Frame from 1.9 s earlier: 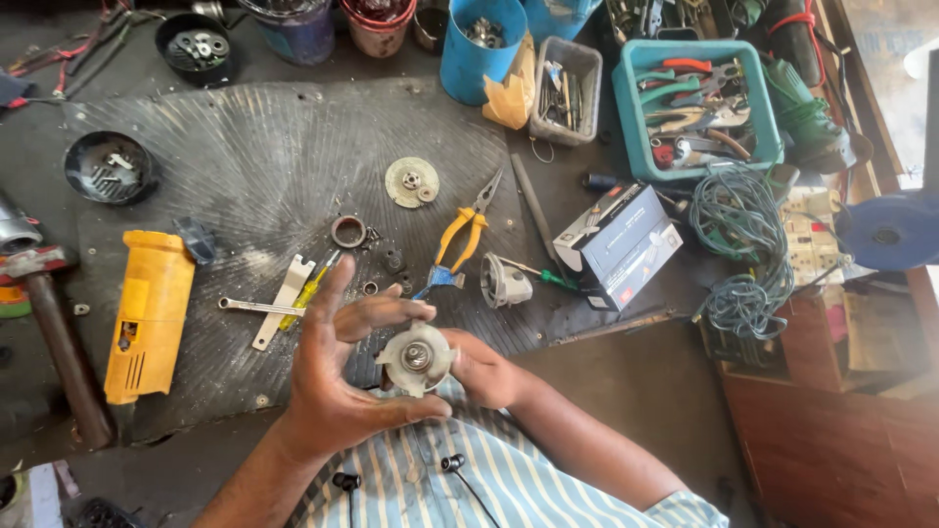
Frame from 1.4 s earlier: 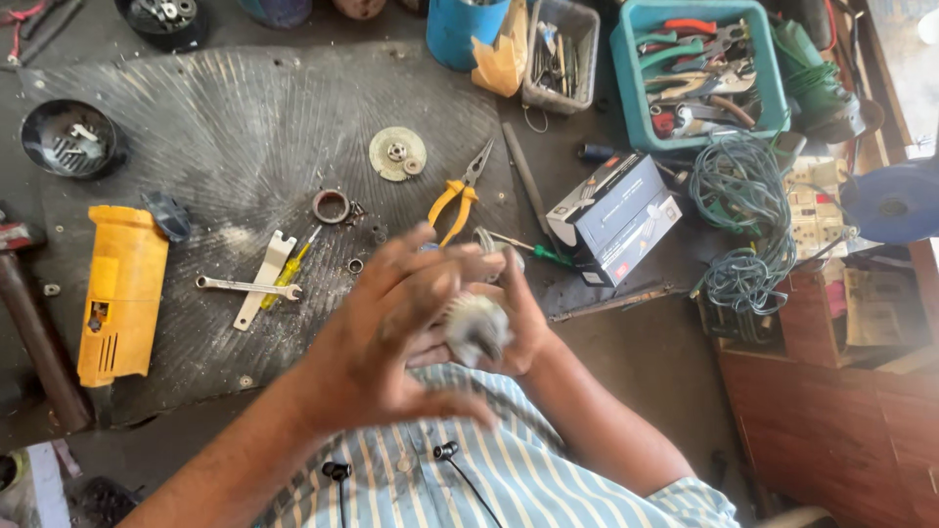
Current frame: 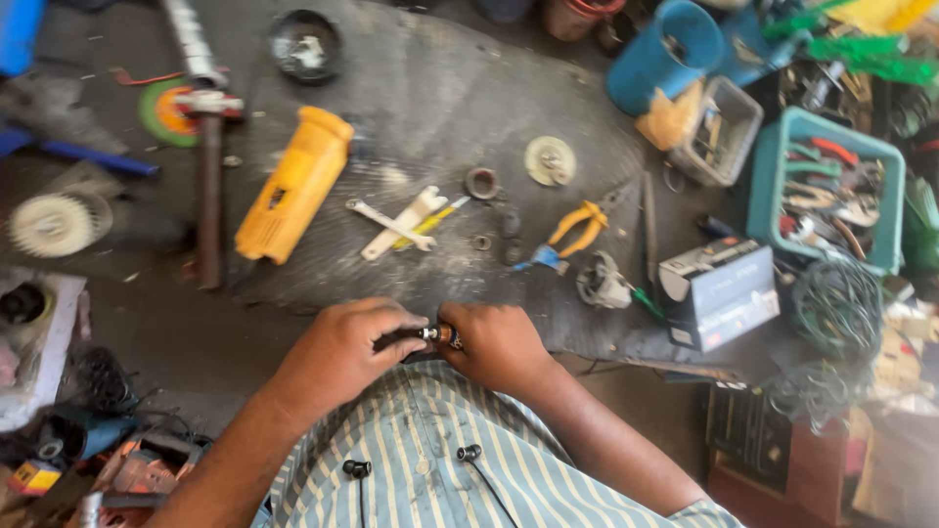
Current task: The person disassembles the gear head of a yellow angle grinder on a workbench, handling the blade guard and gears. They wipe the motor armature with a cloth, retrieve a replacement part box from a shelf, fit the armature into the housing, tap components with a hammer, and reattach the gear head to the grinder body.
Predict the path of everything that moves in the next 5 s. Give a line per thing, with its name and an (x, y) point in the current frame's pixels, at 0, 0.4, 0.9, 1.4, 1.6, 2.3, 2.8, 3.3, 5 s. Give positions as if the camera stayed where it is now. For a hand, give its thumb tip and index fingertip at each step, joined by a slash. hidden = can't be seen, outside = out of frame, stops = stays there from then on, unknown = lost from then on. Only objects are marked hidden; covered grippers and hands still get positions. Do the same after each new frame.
motor armature with pale fan: (448, 336) (245, 404) (29, 419) outside outside outside outside outside outside
red-headed hammer: (210, 182) (210, 182) (210, 182) (210, 182) (210, 182) (210, 182) (210, 182) (210, 182) (242, 161)
square metal block with holes: (85, 185) (85, 185) (85, 185) (85, 185) (85, 185) outside outside outside hidden
left hand: (420, 351)/(419, 324) (202, 420)/(195, 407) outside outside outside outside outside outside outside
right hand: (436, 347)/(447, 328) (242, 412)/(251, 387) outside/(13, 410) outside outside outside outside outside (246, 245)/(291, 233)

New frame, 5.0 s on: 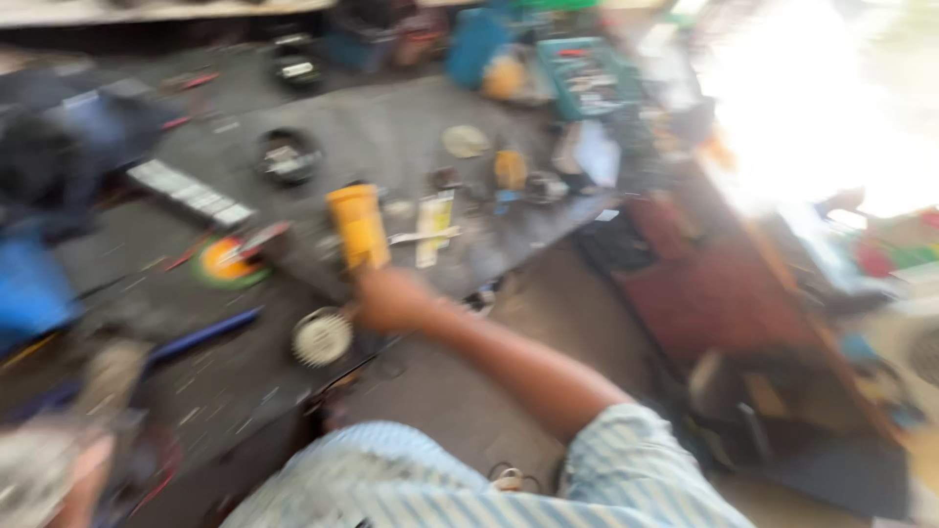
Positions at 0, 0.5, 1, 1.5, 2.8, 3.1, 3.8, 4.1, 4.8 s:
motor armature with pale fan: (37, 477) (61, 466) (83, 432) (82, 447) outside outside outside (73, 499) (383, 443)
red-headed hammer: (301, 264) (352, 237) (255, 395) (133, 420) (315, 350) (325, 324) (358, 223) (229, 229) (221, 267)
left hand: (110, 443)/(82, 441) (140, 430)/(94, 446) (147, 428)/(104, 398) (146, 429)/(104, 406) outside outside outside (118, 457)/(123, 461) (369, 456)/(379, 417)
right hand: (352, 315)/(367, 289) (375, 266)/(384, 241) (299, 423)/(279, 370) (154, 457)/(156, 402) (344, 378)/(297, 390) (360, 345)/(315, 364) (345, 245)/(331, 205) (243, 253)/(223, 226) (437, 414)/(415, 364)

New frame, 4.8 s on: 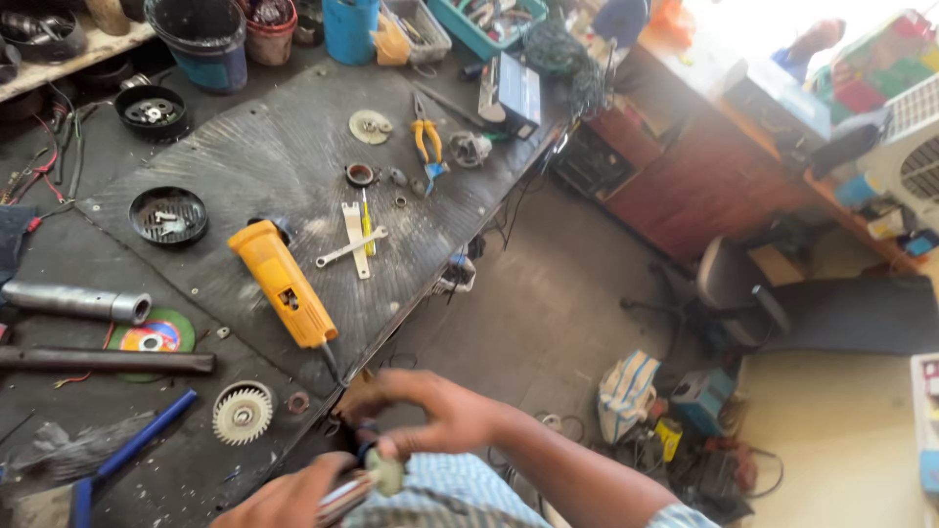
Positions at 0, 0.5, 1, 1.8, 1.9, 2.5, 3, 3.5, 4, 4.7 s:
motor armature with pale fan: (349, 494) (497, 384) (530, 277) (480, 225) (476, 216) (475, 181) (468, 183) (470, 186) (528, 195) (515, 188)
small round bearing sleeve: (401, 201) (401, 201) (414, 203) (440, 208) (441, 200) (448, 159) (441, 167) hidden hidden hidden
left hand: (351, 500)/(350, 459) (415, 304)/(409, 297) (412, 206)/(400, 194) (438, 212)/(436, 202) (432, 198)/(433, 198) (450, 168)/(437, 154) (444, 173)/(431, 163) (448, 174)/(438, 162) (516, 212)/(501, 208) (497, 208)/(488, 211)
right hand: (381, 459)/(351, 408) (496, 415)/(486, 393) (541, 291)/(529, 281) (493, 232)/(483, 219) (489, 224)/(480, 214) (485, 185)/(475, 191) (480, 184)/(476, 185) (477, 191)/(476, 185) (544, 193)/(519, 184) (531, 182)/(511, 163)

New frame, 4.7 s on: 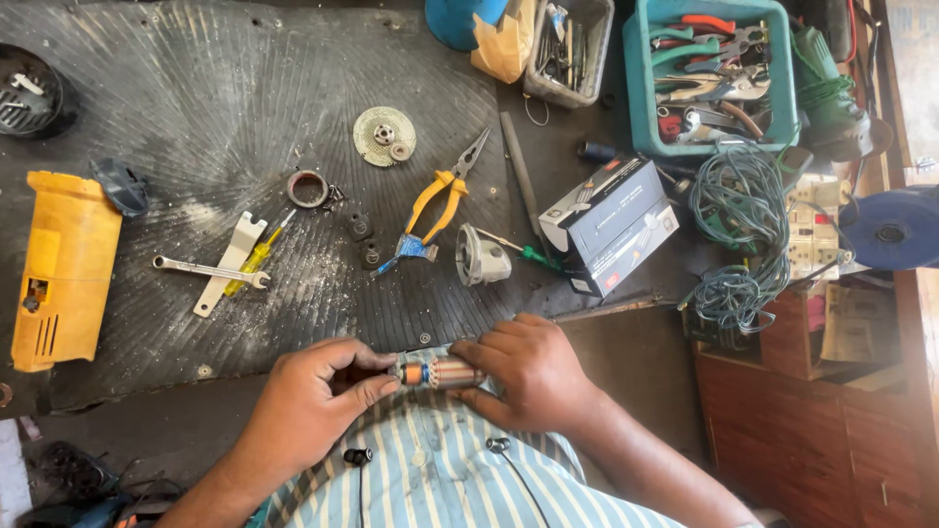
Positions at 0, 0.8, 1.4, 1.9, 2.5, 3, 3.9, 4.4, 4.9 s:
motor armature with pale fan: (450, 373) (409, 345) (340, 293) (343, 259) stops
yellow grinder body: (65, 270) (65, 270) (65, 270) (109, 264) (242, 427) (394, 340) (438, 330) (374, 292) (385, 267)
left hand: (392, 384)/(386, 373) (365, 358)/(357, 345) (155, 261)/(94, 221) (144, 291)/(9, 207) (218, 443)/(130, 364) (288, 405)/(296, 362) (221, 342)/(228, 309) unknown
right hand: (457, 399)/(458, 348) (411, 375)/(408, 327) (360, 326)/(348, 295) (216, 327)/(211, 252) (180, 485)/(175, 365) (440, 319)/(438, 283) (481, 286)/(427, 255) (412, 238)/(352, 222) (413, 210)/(357, 211)

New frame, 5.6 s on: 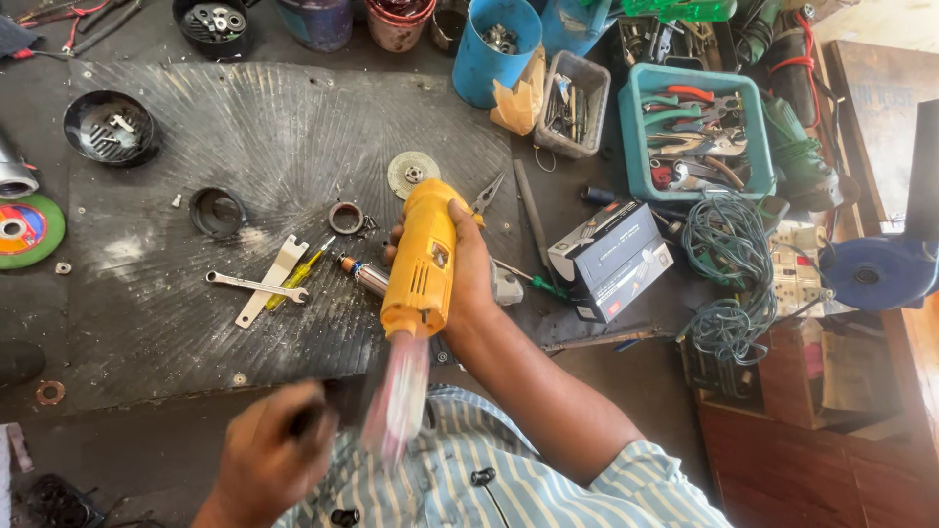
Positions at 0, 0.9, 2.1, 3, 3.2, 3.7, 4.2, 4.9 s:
yellow grinder body: (423, 261) (374, 358) (359, 326) (349, 329) (355, 330) (344, 372) (326, 365) (332, 354)
red-headed hammer: (359, 406) (79, 265) stops
black plastic baffle ring: (217, 213) (217, 213) (355, 317) (347, 321) (353, 325) (340, 425) (333, 439) (330, 409)
left hand: (332, 431)/(330, 400) (196, 262)/(189, 237) (307, 372)/(334, 339) (320, 393)/(328, 370) (328, 391)/(338, 360) (333, 428)/(314, 413) (309, 447)/(291, 443) (307, 419)/(300, 403)
right hand: (455, 203)/(410, 210) (348, 417)/(366, 304) (349, 386)/(333, 299) (374, 379)/(314, 308) (390, 292)/(316, 311) (363, 442)/(320, 384) (340, 429)/(304, 380) (345, 409)/(308, 358)

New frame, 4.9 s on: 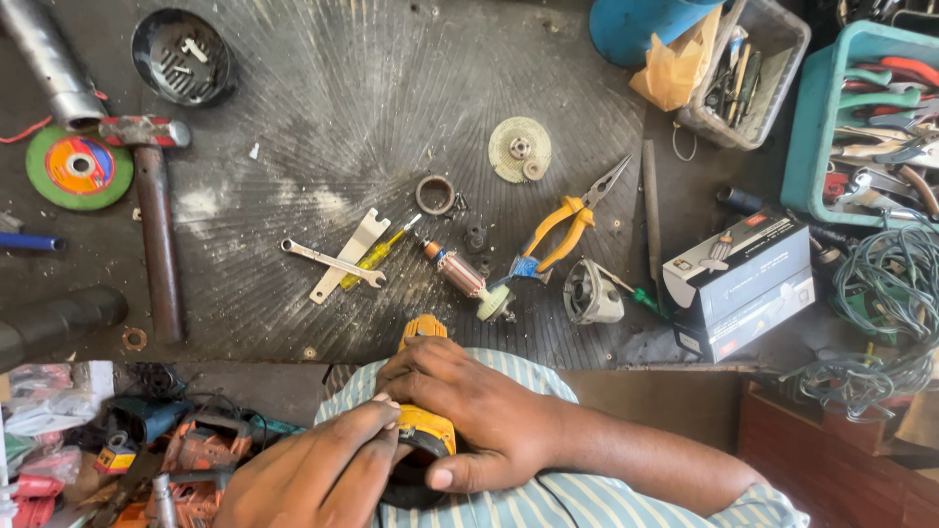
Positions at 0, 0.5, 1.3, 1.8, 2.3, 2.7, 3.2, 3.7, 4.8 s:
motor armature with pale fan: (461, 274) (461, 274) (461, 274) (461, 274) (461, 274) (461, 274) (461, 274) (466, 281) (381, 423)
yellow grinder body: (421, 408) (412, 411) (372, 344) (427, 381) (457, 413) (447, 415) (452, 406) (484, 386) (449, 382)
black plastic baffle ring: (414, 466) (403, 463) (361, 356) (425, 391) (458, 440) (447, 472) (463, 440) (514, 437) (451, 400)
left hand: (385, 463)/(379, 440) (373, 463)/(380, 425) (367, 416)/(380, 368) (402, 443)/(424, 414) (447, 497)/(437, 421) (436, 457)/(469, 402) (454, 471)/(481, 372) (447, 309)/(474, 266) (371, 480)/(319, 316)
right hand: (437, 495)/(392, 398) (434, 519)/(381, 387) (380, 393)/(377, 299) (474, 420)/(395, 341) (491, 446)/(421, 382) (474, 465)/(418, 397) (496, 449)/(439, 367) (480, 482)/(536, 404) (416, 449)/(475, 351)

